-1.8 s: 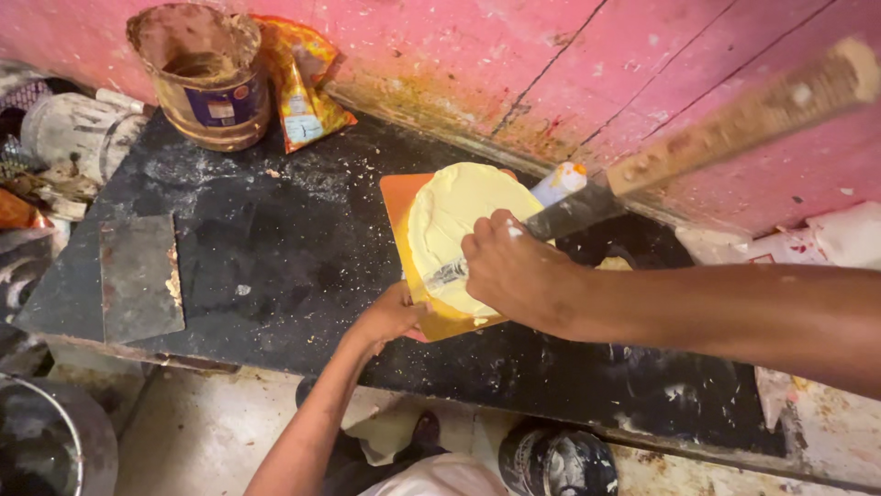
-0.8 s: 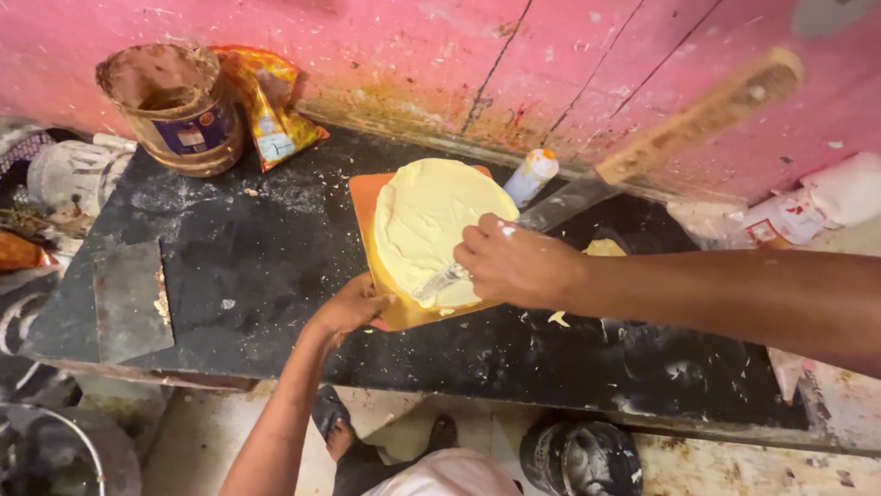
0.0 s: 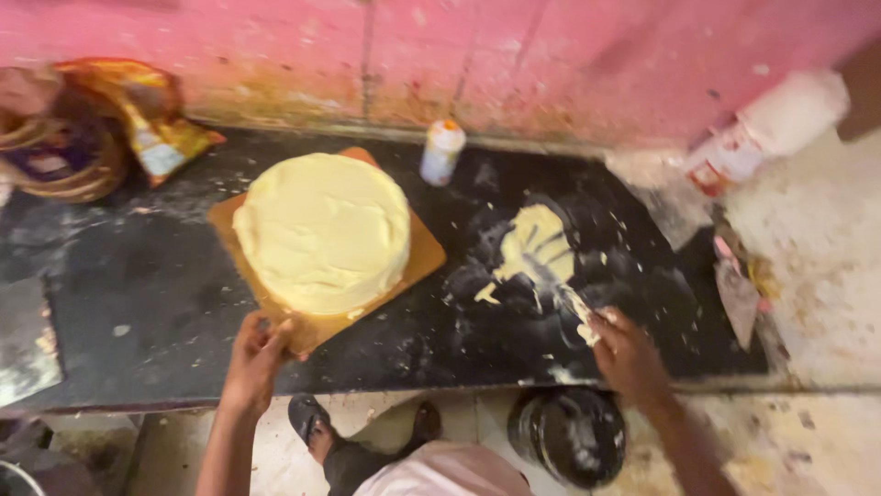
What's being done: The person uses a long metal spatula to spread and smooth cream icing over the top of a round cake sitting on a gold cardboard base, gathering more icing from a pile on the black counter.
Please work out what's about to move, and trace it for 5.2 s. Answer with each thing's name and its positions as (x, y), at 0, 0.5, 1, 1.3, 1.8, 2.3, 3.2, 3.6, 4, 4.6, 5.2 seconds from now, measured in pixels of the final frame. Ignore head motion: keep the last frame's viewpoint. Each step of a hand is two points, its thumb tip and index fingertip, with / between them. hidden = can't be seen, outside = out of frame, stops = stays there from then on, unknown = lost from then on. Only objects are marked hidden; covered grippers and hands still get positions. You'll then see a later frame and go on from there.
long metal spatula with wooden handle: (606, 338) (593, 407) (576, 417) (644, 291) (554, 310) (536, 349) (570, 334) (543, 340) (488, 366) (556, 302) (514, 383)
left hand: (288, 327)/(285, 316) (271, 325)/(264, 305) (253, 327)/(197, 301) (486, 375)/(493, 327) (493, 365)/(498, 358) (426, 400)/(436, 387) (526, 398)/(522, 364) (381, 405)/(389, 387) (343, 401)/(349, 383) (249, 389)/(244, 381) (397, 340)/(402, 332)
right hand: (598, 337)/(588, 318) (604, 453)/(599, 434) (583, 444)/(575, 453) (630, 309)/(623, 296) (571, 315)/(569, 306) (765, 283)/(763, 274) (568, 342)/(581, 320) (539, 345)/(548, 322) (488, 398)/(504, 366) (552, 302)/(566, 284) (519, 401)/(516, 375)

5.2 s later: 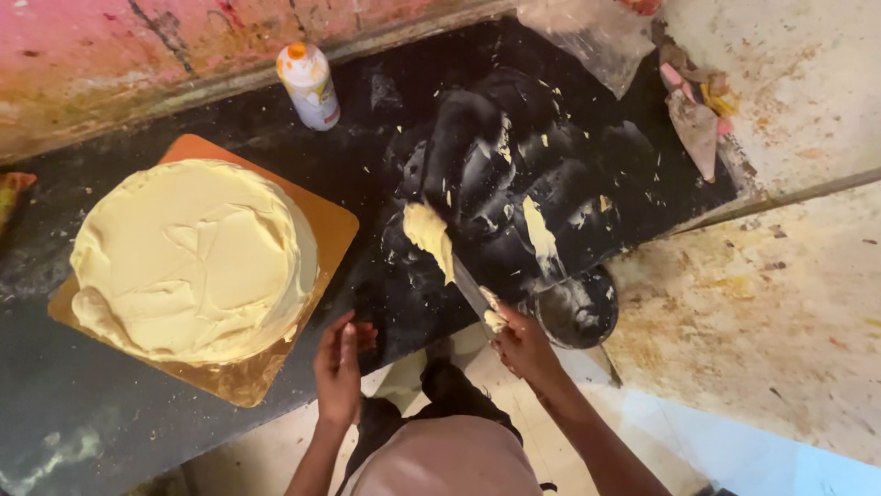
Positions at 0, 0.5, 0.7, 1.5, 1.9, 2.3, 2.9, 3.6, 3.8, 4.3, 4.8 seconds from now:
long metal spatula with wooden handle: (490, 314) (493, 280) (483, 280) (515, 264) (459, 345) (507, 274) (449, 277) (483, 309) (466, 300) (421, 345) (361, 340)
left hand: (351, 329)/(355, 315) (307, 375)/(310, 359) (285, 385)/(290, 366) (75, 350)/(96, 313) (88, 378)/(99, 342) (77, 388)/(102, 348) (99, 369)/(116, 353) (248, 430)/(236, 412) (424, 409)/(429, 376) (379, 415)/(389, 417) (349, 395)/(359, 407)
right hand: (500, 331)/(490, 304) (510, 300)/(505, 282) (497, 286)/(491, 276) (516, 264)/(517, 250) (462, 360)/(461, 325) (506, 289)/(501, 253) (449, 280)/(447, 240) (483, 328)/(481, 290) (464, 325)/(457, 310) (484, 263)/(485, 252) (516, 267)/(526, 240)

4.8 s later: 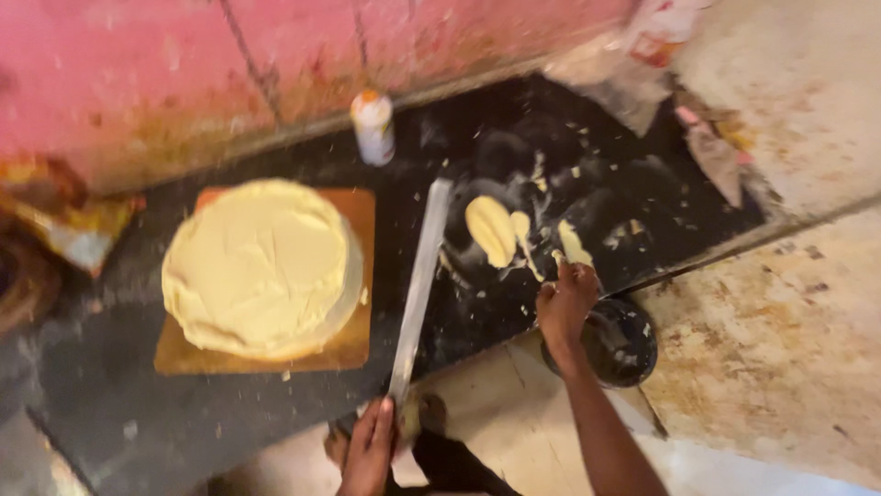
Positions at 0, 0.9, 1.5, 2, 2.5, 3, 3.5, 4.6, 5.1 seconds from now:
long metal spatula with wooden handle: (406, 351) (541, 310) (535, 321) (290, 276) (205, 271) (148, 138) (117, 139) (376, 249) (540, 307)
round iced cake on gold cardboard base: (262, 271) (266, 273) (275, 277) (303, 271) (304, 268) (306, 271) (325, 264) (307, 257) (270, 261)
left hand: (396, 403)/(405, 417) (175, 379)/(194, 349) (215, 373)/(217, 367) (238, 367)/(225, 343) (228, 355)/(210, 326) (209, 339)/(197, 309) (208, 299)/(207, 271) (195, 292)/(207, 287) (254, 355)/(254, 340)
right hand: (551, 278)/(558, 251) (551, 329)/(540, 308) (535, 321)/(525, 310) (271, 347)/(239, 341) (182, 359)/(185, 342) (148, 275)/(160, 260) (144, 287)/(161, 274) (306, 369)/(311, 355) (545, 322)/(540, 303)

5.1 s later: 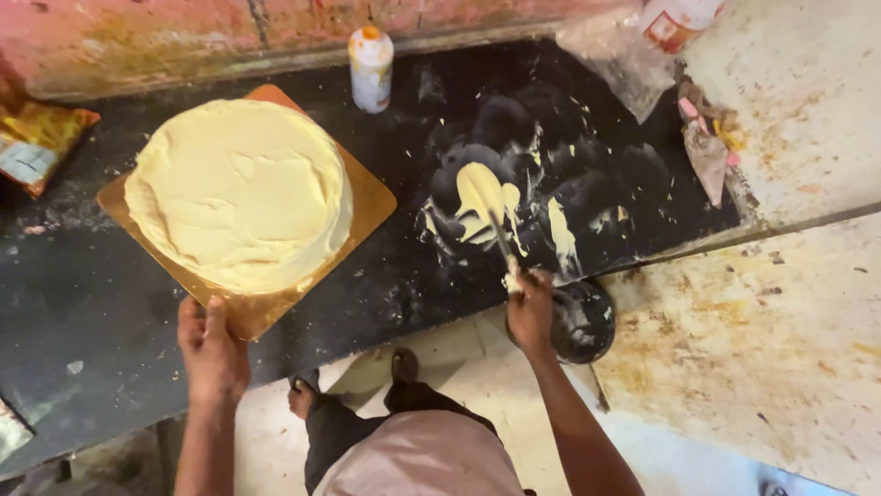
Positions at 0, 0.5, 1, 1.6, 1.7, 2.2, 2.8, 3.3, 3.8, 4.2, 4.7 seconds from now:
long metal spatula with wooden handle: (515, 278) (521, 293) (281, 128) (167, 87) (148, 30) (233, 115) (257, 132) (551, 246) (526, 274) (532, 274) (485, 206)
round iced cake on gold cardboard base: (240, 198) (249, 210) (242, 218) (257, 216) (262, 223) (255, 217) (269, 210) (271, 207) (237, 219) (233, 221) (262, 211)
left hand: (215, 298)/(215, 282) (243, 319)/(228, 300) (262, 323)/(236, 290) (252, 320)/(236, 288) (254, 321)/(236, 286) (194, 297)/(192, 245) (171, 269)/(186, 225) (150, 269)/(174, 257) (128, 294)/(141, 286) (306, 331)/(280, 317) (301, 320)/(285, 295)
right hand: (519, 293)/(516, 274) (516, 296)/(506, 283) (175, 268)/(184, 269) (133, 228)/(143, 212) (131, 180)/(148, 170) (193, 248)/(199, 235) (220, 277)/(228, 265) (470, 261)/(443, 250) (527, 280)/(525, 261) (514, 271)/(502, 260) (399, 269)/(360, 267)

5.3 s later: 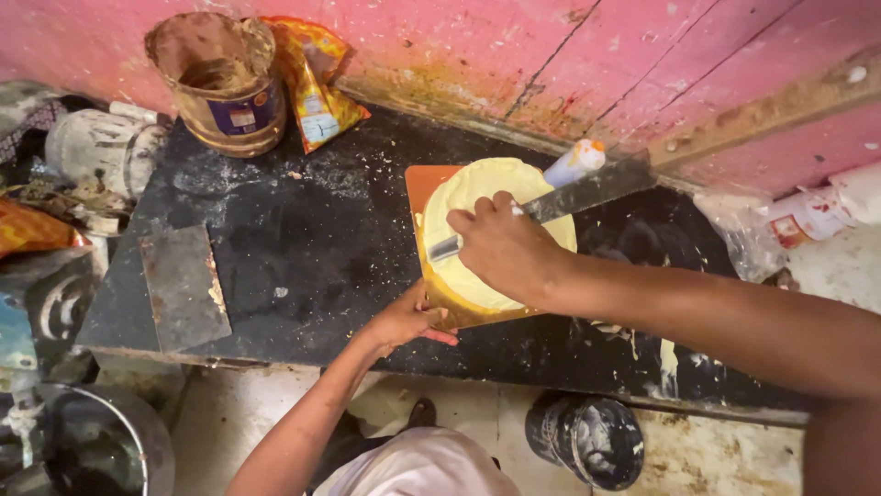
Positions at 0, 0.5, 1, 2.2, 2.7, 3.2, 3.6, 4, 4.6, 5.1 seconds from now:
long metal spatula with wooden handle: (606, 185) (561, 76) (550, 73) (625, 385) (641, 396) (637, 391) (720, 311) (591, 157) (547, 71) (585, 138)
round iced cake on gold cardboard base: (496, 237) (496, 236) (500, 231) (462, 210) (457, 214) (472, 213) (491, 222) (488, 231) (490, 238) (492, 225)
left hand: (444, 309)/(449, 283) (426, 279)/(433, 266) (422, 243)/(420, 235) (386, 218)/(383, 218) (388, 247)/(387, 248) (422, 259)/(414, 249) (471, 296)/(445, 278) (450, 292)/(440, 267) (497, 323)/(488, 300) (455, 300)/(457, 276)
right hand: (490, 251)/(498, 244) (466, 177)/(468, 181) (469, 182)/(475, 180) (626, 385)/(629, 368) (622, 378)/(619, 354) (620, 380)/(607, 360) (631, 311)/(607, 291) (485, 234)/(489, 228) (461, 156)/(470, 153) (479, 229)/(488, 225)

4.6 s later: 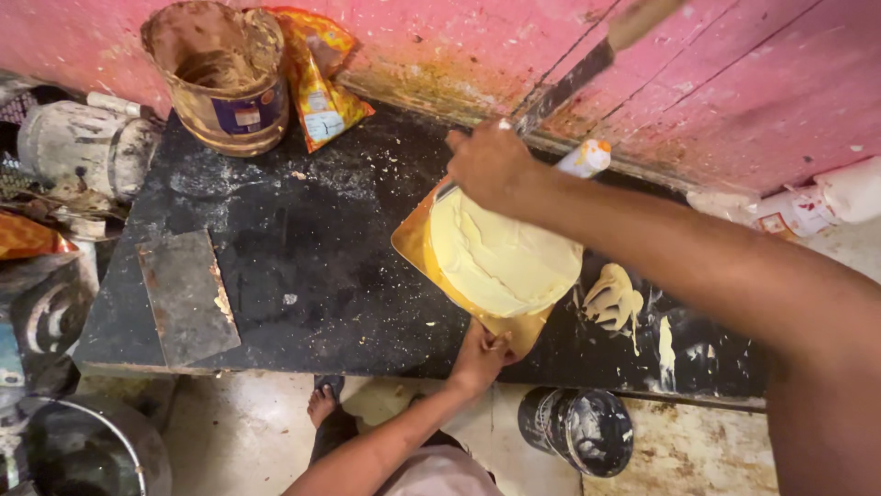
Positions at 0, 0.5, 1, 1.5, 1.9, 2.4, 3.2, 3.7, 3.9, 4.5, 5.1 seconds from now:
long metal spatula with wooden handle: (567, 85) (609, 155) (568, 81) (699, 258) (680, 353) (615, 403) (612, 431) (577, 398) (594, 390) (573, 390) (635, 391)
round iced cake on gold cardboard base: (500, 248) (503, 236) (505, 240) (505, 238) (489, 218) (507, 224) (517, 227) (438, 220) (437, 220) (460, 210) (468, 215)
left hand: (509, 333)/(498, 309) (468, 313)/(467, 287) (465, 311)/(460, 285) (445, 297)/(430, 253) (421, 284)/(417, 273) (497, 305)/(493, 300) (523, 313)/(518, 313) (379, 302)/(391, 293) (378, 304)/(384, 293) (396, 301)/(398, 287) (398, 306)/(404, 298)
right hand: (478, 171)/(486, 167) (501, 248)/(510, 242) (478, 197)/(478, 194) (599, 326)/(601, 312) (671, 351)/(669, 335) (613, 424)/(613, 408) (609, 451)/(632, 422) (577, 409)/(592, 390) (596, 399)/(607, 370) (574, 396)/(580, 361) (634, 367)/(645, 343)

